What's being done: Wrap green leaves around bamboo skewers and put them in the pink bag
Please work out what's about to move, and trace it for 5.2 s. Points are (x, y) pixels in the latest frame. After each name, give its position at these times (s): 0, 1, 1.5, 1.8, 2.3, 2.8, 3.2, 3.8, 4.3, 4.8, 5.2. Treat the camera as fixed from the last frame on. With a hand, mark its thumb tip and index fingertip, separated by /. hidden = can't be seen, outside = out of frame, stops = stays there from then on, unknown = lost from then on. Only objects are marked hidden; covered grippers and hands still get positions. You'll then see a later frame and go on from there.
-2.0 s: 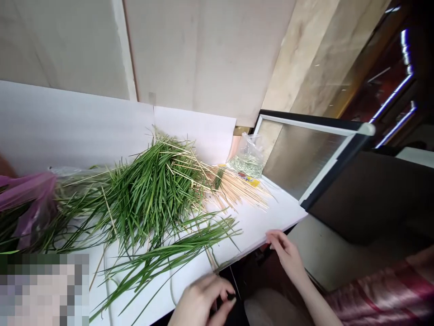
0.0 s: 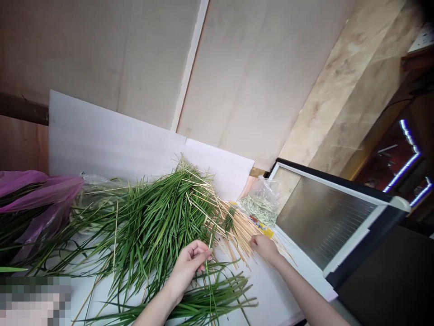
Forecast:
bamboo skewer: hidden hidden (223, 283) (224, 285) (224, 288) (224, 289) (225, 288) (226, 291) (227, 288) (249, 283) (249, 290)
long green chive leaf: (209, 285) (206, 284) (213, 287) (207, 287) (206, 290) (206, 290) (207, 291) (213, 294) (228, 324) outside outside
left hand: (214, 249)/(209, 253) (208, 242)/(206, 246) (217, 251)/(213, 255) (211, 245)/(210, 249) (214, 250)/(212, 255) (215, 251)/(212, 255) (216, 250)/(214, 257) (220, 254)/(217, 264) (244, 295)/(236, 306) (236, 291)/(237, 295) (231, 309)/(232, 308)

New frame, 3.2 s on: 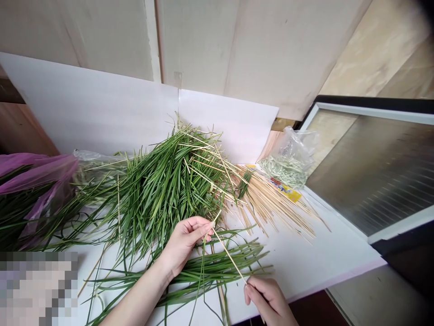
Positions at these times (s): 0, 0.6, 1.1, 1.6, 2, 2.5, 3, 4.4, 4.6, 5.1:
bamboo skewer: (230, 256) (231, 260) (232, 257) (257, 255) (258, 260) (250, 265) (243, 271) (247, 267) stops
long green chive leaf: (203, 266) (209, 270) (228, 297) (241, 299) (251, 309) (248, 315) (245, 321) stops
long green chive leaf: hidden hidden hidden hidden hidden (208, 248) (213, 250) (214, 254) stops
left hand: (214, 224)/(213, 229) (219, 228)/(217, 237) (249, 271)/(240, 278) (239, 264)/(242, 266) (238, 275)/(239, 274) (233, 243)/(227, 244) (231, 235)/(229, 240) (230, 237)/(230, 240) (231, 239)/(231, 242) (233, 241)/(231, 246)
right hand: (248, 282)/(254, 308) (246, 283)/(253, 308) (246, 281)/(252, 305) (269, 276)/(273, 303) (275, 287)/(281, 316) (269, 294)/outside (264, 300)/outside stops

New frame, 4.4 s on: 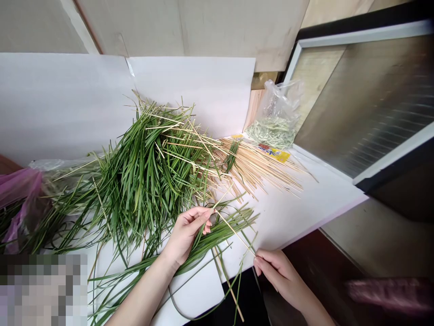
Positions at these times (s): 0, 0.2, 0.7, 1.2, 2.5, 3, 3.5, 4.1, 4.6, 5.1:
long green chive leaf: hidden hidden hidden hidden hidden (197, 223) (198, 213) (189, 210) (204, 223) (205, 229)
left hand: (213, 213)/(215, 215) (214, 215)/(216, 216) (216, 216)/(217, 220) (216, 216)/(216, 218) (230, 233)/(229, 232) (216, 213)/(215, 215) (202, 205)/(207, 214) (188, 198)/(199, 210) (212, 210)/(215, 204) (214, 213)/(216, 215)

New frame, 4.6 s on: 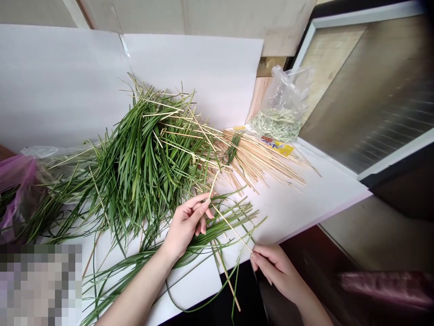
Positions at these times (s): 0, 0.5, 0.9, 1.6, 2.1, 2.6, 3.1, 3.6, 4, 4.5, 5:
left hand: (211, 202)/(214, 197) (213, 205)/(215, 207) (212, 205)/(214, 206) (213, 206)/(213, 206) (213, 206)/(214, 207) (212, 205)/(213, 205) (210, 205)/(212, 201) stops

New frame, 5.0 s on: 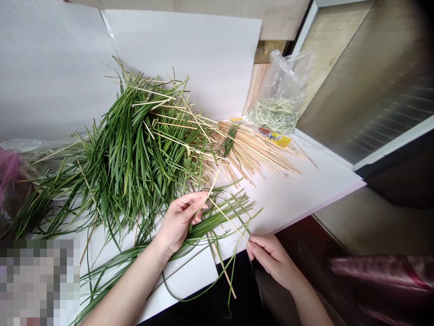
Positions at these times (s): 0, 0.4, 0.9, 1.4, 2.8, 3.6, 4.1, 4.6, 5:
long green chive leaf: hidden hidden hidden hidden (199, 219) (193, 211) (194, 211) (191, 214) (195, 216)
left hand: (206, 199)/(209, 194) (208, 202)/(209, 196) (210, 205)/(211, 200) (211, 203)/(210, 207) (217, 214)/(210, 219) (204, 194)/(203, 191) (201, 195)/(204, 182) (200, 193)/(207, 198) (205, 198)/(206, 193)

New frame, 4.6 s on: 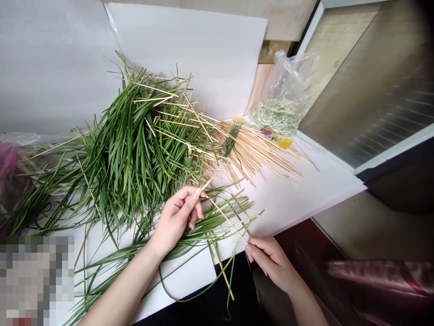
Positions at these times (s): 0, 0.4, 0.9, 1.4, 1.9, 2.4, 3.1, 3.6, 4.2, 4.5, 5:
long green chive leaf: (191, 213) (195, 215) (196, 215) (196, 215) (198, 216) (208, 234) hidden hidden hidden hidden hidden
left hand: (201, 192)/(207, 197) (205, 197)/(206, 193) (209, 199)/(207, 204) (207, 198)/(206, 203) (209, 200)/(208, 206) (227, 220)/(224, 227) (221, 218)/(222, 217) (213, 205)/(213, 200) (208, 199)/(209, 198) stops

